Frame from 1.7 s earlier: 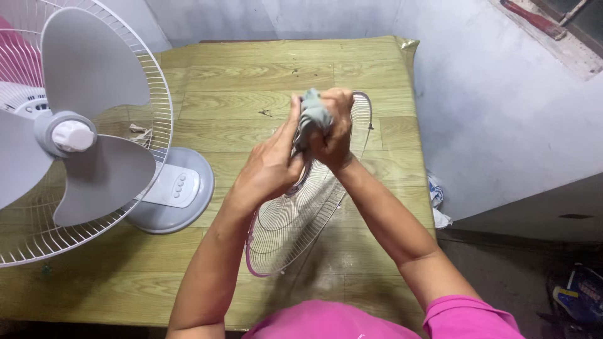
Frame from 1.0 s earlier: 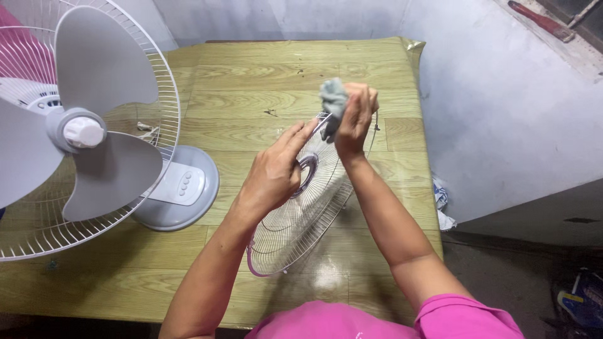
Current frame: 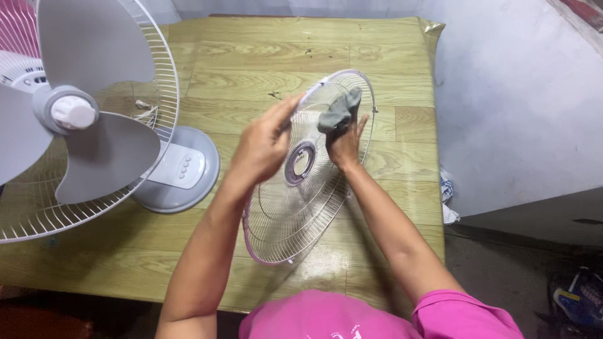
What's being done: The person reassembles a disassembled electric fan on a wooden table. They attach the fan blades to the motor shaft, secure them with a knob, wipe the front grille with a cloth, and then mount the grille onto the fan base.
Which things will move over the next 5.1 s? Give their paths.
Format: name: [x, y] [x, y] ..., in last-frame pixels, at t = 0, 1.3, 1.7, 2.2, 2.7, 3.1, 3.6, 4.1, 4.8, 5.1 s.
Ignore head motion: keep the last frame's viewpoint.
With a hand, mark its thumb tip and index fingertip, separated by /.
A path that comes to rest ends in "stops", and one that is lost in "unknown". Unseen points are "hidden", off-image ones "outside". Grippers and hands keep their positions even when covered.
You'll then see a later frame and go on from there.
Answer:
round white wire front fan grille: [306, 167] [308, 127] [293, 119] [256, 116] [288, 148] [305, 168] [316, 150] [302, 149] [69, 137] [52, 138]
grey-green cloth: [340, 113] [365, 126] [311, 193] [371, 220] stops
left hand: [288, 127]/[298, 91] [214, 145]/[201, 122] [209, 144]/[191, 122] [211, 138]/[185, 115] [225, 112]/[199, 92] [234, 124]/[228, 119] [208, 152]/[222, 155] [186, 152]/[185, 145] outside outside
right hand: [328, 124]/[332, 111] [340, 154]/[347, 134] [304, 210]/[300, 203] [316, 207]/[323, 187] [358, 155]/[361, 159] [409, 119]/[402, 126] [422, 123]/[415, 125] [415, 113]/[416, 112] outside outside

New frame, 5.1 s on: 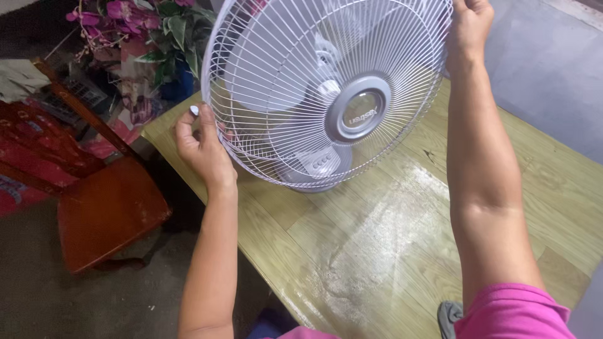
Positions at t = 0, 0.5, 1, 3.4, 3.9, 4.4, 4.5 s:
left hand: [204, 108]/[205, 108] [207, 105]/[207, 103] [197, 83]/[196, 83] [208, 106]/[189, 93] [269, 129]/[208, 102] [255, 128]/[203, 104] [253, 125]/[196, 101]
right hand: outside [458, 6]/[452, 1] [461, 28]/[475, 28] unknown

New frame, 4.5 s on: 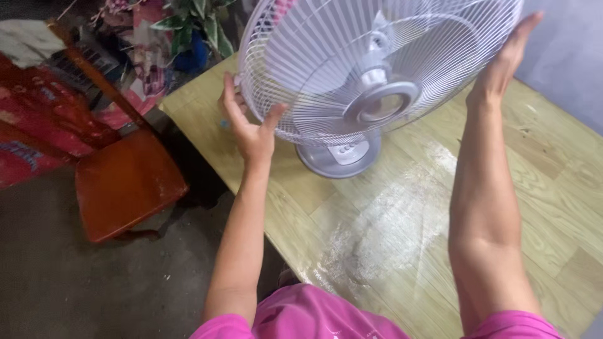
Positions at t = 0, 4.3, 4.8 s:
round white wire front fan grille: [377, 64] [368, 88] [361, 84]
left hand: [285, 109]/[223, 77] [293, 142]/[300, 142] [287, 137]/[294, 134]

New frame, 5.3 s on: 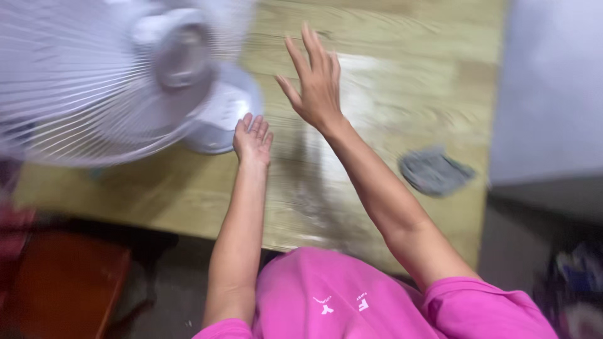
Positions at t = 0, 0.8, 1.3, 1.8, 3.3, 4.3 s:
grey-green cloth: [434, 171] [235, 39] [216, 44] [228, 66] outside [173, 19]
left hand: [241, 120]/[249, 113] outside/[137, 2] unknown
right hand: [281, 82]/[292, 45] [255, 109]/[250, 70] [183, 98]/[199, 61] [174, 101]/[194, 59] outside [66, 74]/[23, 34]

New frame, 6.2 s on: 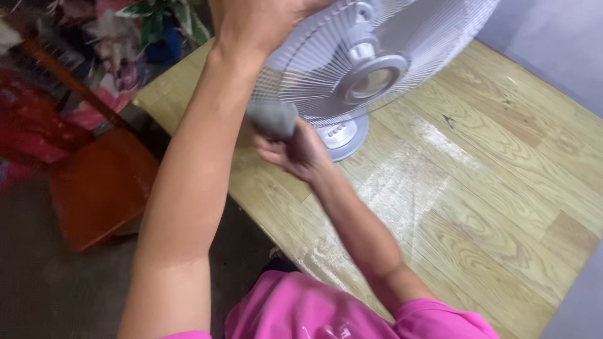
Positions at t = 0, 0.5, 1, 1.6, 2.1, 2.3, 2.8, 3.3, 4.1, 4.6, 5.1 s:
grey-green cloth: [273, 118] [332, 93] [359, 63] [401, 16] [364, 86] outside [360, 115] [333, 135] [346, 146] [315, 153] [328, 164]
right hand: [288, 113]/[270, 113] [339, 62]/[343, 34] unknown

